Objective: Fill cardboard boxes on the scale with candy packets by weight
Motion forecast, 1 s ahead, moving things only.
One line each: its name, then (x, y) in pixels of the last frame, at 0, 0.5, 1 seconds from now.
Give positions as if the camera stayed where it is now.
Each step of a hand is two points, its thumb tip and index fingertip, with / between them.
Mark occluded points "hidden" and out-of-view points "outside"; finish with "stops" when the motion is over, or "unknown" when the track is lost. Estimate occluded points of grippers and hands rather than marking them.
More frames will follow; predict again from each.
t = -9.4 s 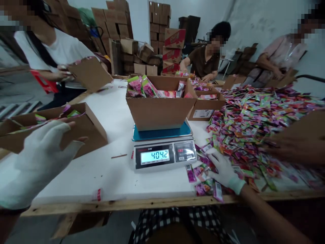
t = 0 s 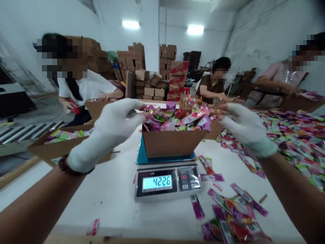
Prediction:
small bunch of candy packets: (217, 112) (184, 87) (222, 98)
left hand: (145, 113)/(144, 108) (179, 80)/(174, 83) (204, 111)/(199, 112)
right hand: (213, 120)/(212, 112) (191, 78)/(185, 78) (216, 109)/(216, 99)

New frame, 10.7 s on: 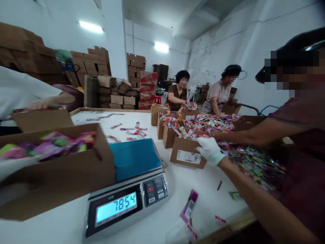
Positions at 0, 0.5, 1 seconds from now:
cardboard candy box with white shipping label: (190, 148) (132, 148) (138, 144)
right hand: (197, 147)/(196, 143) (146, 144)/(147, 137) (188, 190)/(188, 179)

